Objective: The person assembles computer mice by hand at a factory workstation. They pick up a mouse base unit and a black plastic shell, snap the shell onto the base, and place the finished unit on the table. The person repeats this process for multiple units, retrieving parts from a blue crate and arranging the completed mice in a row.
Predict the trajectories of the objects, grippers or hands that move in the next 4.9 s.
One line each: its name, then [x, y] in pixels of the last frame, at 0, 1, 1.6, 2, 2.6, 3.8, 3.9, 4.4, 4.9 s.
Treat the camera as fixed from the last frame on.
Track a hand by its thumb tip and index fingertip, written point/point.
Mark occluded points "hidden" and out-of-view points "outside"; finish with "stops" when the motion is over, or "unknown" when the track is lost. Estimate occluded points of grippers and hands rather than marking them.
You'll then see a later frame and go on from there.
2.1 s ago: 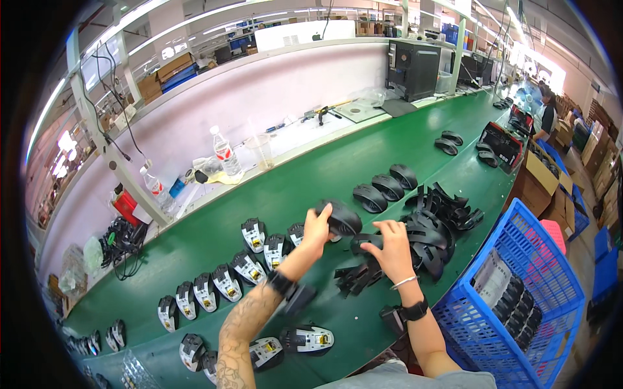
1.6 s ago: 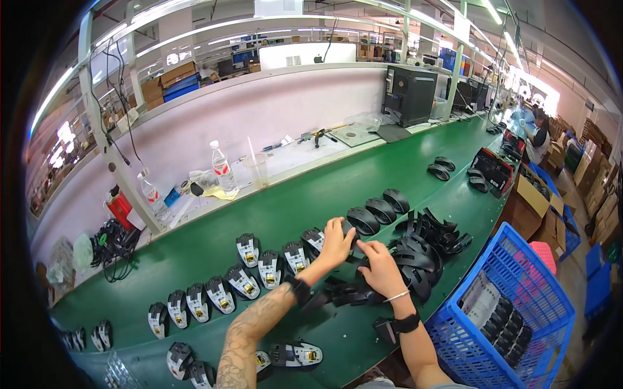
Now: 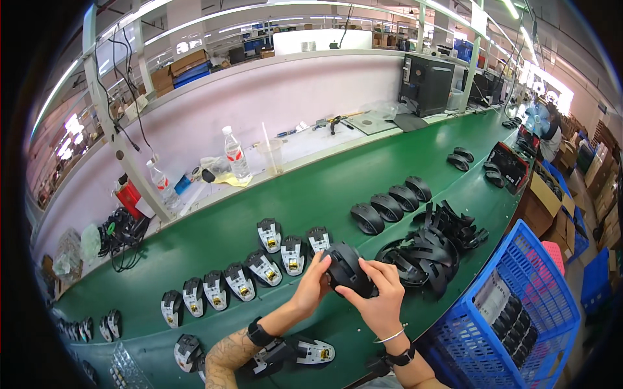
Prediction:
mouse base unit: [345, 272] [349, 262] [356, 229] [361, 225] [379, 222] stops
black mouse shell: [349, 267] [350, 255] [357, 224] [361, 222] [374, 220] stops
mouse base unit: [318, 240] [318, 240] [318, 240] [318, 240] [318, 240] [344, 236] [344, 235] [339, 215] [345, 278]
black mouse shell: hidden hidden [361, 275] [372, 270] [366, 277] [398, 277] [398, 276] [399, 273] [349, 273]
left hand: [334, 260]/[337, 249] [323, 241]/[340, 245] [349, 230]/[353, 239] [355, 230]/[345, 220] [349, 269]/[351, 273] [353, 240]/[333, 218] [350, 239]/[329, 216] [343, 217]/[328, 201] [347, 273]/[335, 260]
right hand: [342, 289]/[363, 261] [375, 263]/[362, 270] [360, 291]/[368, 272] [373, 289]/[371, 279] [371, 284]/[377, 268] [393, 288]/[400, 270] [392, 289]/[396, 270] [386, 287]/[406, 263] [341, 292]/[361, 268]

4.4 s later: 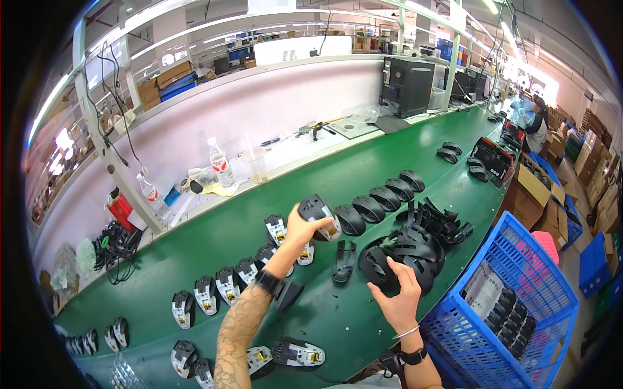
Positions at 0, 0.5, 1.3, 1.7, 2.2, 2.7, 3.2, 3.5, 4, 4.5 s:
mouse base unit: [319, 217] [322, 275] [326, 266] [332, 257] [337, 230] [333, 223] stops
black mouse shell: [380, 269] [327, 271] [329, 261] [333, 251] [338, 226] [333, 221] stops
mouse base unit: [305, 253] [305, 253] [305, 253] [305, 253] [305, 253] [305, 253] [305, 253] [305, 253] [305, 253] [314, 234]
black mouse shell: [344, 262] [344, 262] [344, 262] [344, 262] [344, 268] [351, 268] [331, 280] [344, 274] [324, 252] [321, 228]
mouse base unit: [267, 257] [267, 257] [267, 257] [267, 257] [267, 257] [267, 257] [267, 257] [267, 257] [269, 263] [251, 270]
mouse base unit: [248, 272] [248, 272] [248, 272] [248, 272] [248, 272] [248, 272] [248, 272] [248, 272] [247, 281] [231, 289]
mouse base unit: [228, 285] [228, 285] [228, 285] [228, 285] [228, 285] [228, 285] [228, 285] [228, 285] [221, 284] [206, 292]
left hand: [326, 220]/[311, 205] [331, 273]/[319, 261] [301, 246]/[315, 248] [318, 242]/[333, 247] [330, 216]/[326, 216] [327, 257]/[339, 259] [332, 281]/[332, 283] [327, 251]/[321, 248] [290, 260]/[274, 241] [273, 267]/[257, 246]
right hand: [371, 285]/[388, 261] [326, 292]/[343, 267] [353, 276]/[350, 279] [362, 257]/[347, 268] [338, 287]/[338, 283] [376, 276]/[378, 267] [340, 296]/[347, 269] [350, 291]/[356, 263] [328, 264]/[336, 236] [318, 237]/[330, 223]

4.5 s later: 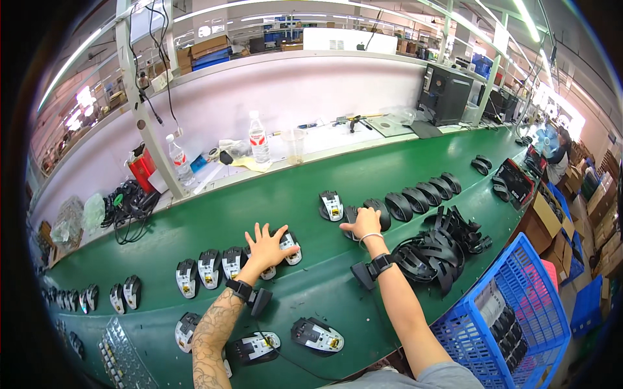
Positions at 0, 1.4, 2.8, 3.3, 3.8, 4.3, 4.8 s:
mouse base unit: [351, 222] [353, 255] [396, 209] stops
black mouse shell: [354, 218] [352, 250] [397, 207] stops
black mouse shell: hidden hidden [410, 226] [403, 233] [402, 234] [375, 248] [372, 260]
mouse base unit: [289, 247] [343, 223] stops
mouse base unit: [263, 265] [324, 236] stops
mouse base unit: [234, 264] [298, 245] stops
left hand: [299, 249]/[285, 226] [328, 228]/[341, 237] outside/[350, 374] outside/[357, 368] outside/[348, 371] [350, 245]/[355, 241] [368, 248]/[366, 260]
right hand: [347, 226]/[361, 215] [375, 256]/[365, 258] [415, 251]/[416, 240] [406, 232]/[408, 228] [400, 230]/[406, 229] [408, 251]/[397, 246] [373, 275]/[384, 242]

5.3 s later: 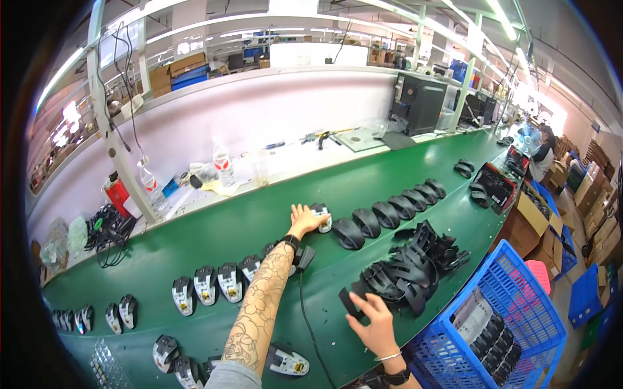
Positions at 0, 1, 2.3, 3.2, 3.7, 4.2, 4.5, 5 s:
mouse base unit: [320, 217] [302, 286] [321, 277] [339, 240] stops
black mouse shell: [354, 301] [306, 285] [324, 272] [340, 238] stops
mouse base unit: [272, 253] [272, 253] [272, 253] [303, 258] [289, 262] [264, 267] stops
black mouse shell: hidden hidden [373, 284] [372, 277] [370, 277] [371, 279] [359, 279] [309, 291]
mouse base unit: [251, 269] [251, 269] [251, 269] [251, 269] [267, 284] [243, 288] [238, 280] [238, 280]
mouse base unit: [230, 281] [230, 281] [230, 281] [230, 281] [230, 281] [212, 286] [218, 291] [218, 291]
left hand: [326, 218]/[301, 208] [288, 270]/[290, 262] [299, 251]/[312, 257] [317, 244]/[310, 232] [290, 270]/[290, 247] [266, 279]/[267, 254] [303, 283]/[302, 257] [299, 283]/[306, 289]
right hand: [348, 317]/[351, 295] [308, 304]/[329, 279] [345, 278]/[333, 288] [366, 298]/[370, 287] [368, 297]/[373, 285] [371, 294]/[377, 281] [364, 293]/[367, 278] [304, 310]/[315, 274]

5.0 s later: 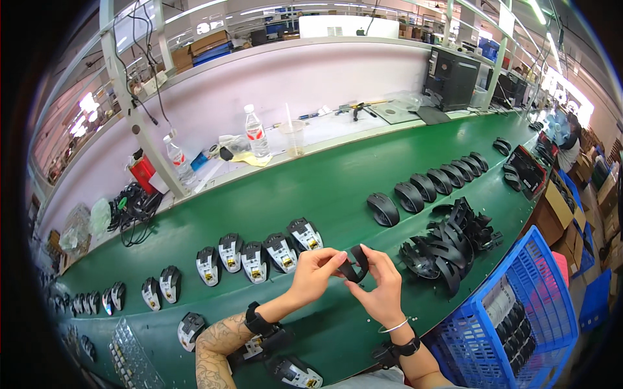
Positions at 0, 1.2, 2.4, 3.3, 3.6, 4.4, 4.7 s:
mouse base unit: [305, 235] [339, 245] [347, 259] [353, 222] [373, 224] [391, 215] [391, 215]
black mouse shell: [354, 264] [359, 260] [354, 255] [356, 219] [375, 222] [392, 214] [392, 214]
black mouse shell: hidden hidden [414, 260] [407, 253] [413, 253] [413, 254] [391, 257]
left hand: [344, 255]/[350, 261] [335, 236]/[330, 227] [318, 234]/[331, 236] [342, 205]/[338, 206] [369, 223]/[363, 203] [399, 242]/[402, 243] [387, 243]/[390, 246]
right hand: [347, 283]/[361, 246] [355, 279]/[371, 254] [366, 268]/[364, 272] [403, 268]/[407, 258] [407, 263]/[412, 259] [406, 261]/[422, 244] [382, 271]/[400, 238]

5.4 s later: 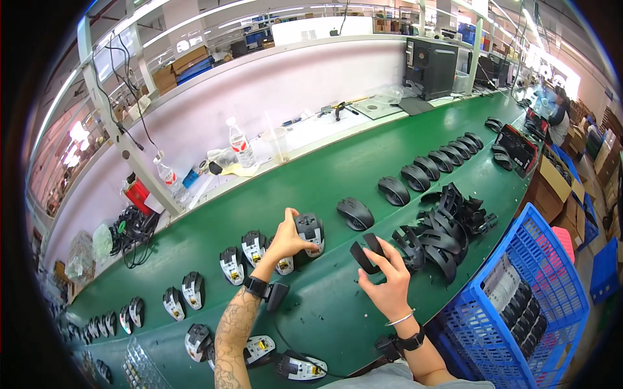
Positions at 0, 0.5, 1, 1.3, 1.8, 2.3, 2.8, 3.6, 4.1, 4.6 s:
mouse base unit: [310, 233] [323, 252] [319, 252] [323, 254] [342, 249] [344, 220] [348, 211] stops
black mouse shell: [367, 253] [330, 253] [325, 247] [327, 249] [344, 244] [345, 217] [349, 209] stops
black mouse shell: hidden hidden hidden [388, 253] [388, 253] [391, 255] [388, 255] [387, 253] [392, 255] [369, 255]
left hand: [318, 244]/[297, 219] [310, 239]/[319, 237] [332, 262]/[312, 235] [310, 244]/[314, 238] [321, 231]/[337, 237] [328, 208]/[322, 203] [351, 239]/[365, 222] [379, 253]/[382, 242] [380, 246]/[382, 243] [287, 231]/[283, 223]
right hand: [363, 271]/[368, 249] [335, 281]/[346, 249] [350, 265]/[347, 258] [352, 264]/[350, 271] [371, 247]/[364, 265] [390, 275]/[392, 266] [387, 276]/[389, 265] [393, 267]/[395, 254] [381, 270]/[398, 238] [367, 271]/[371, 250]

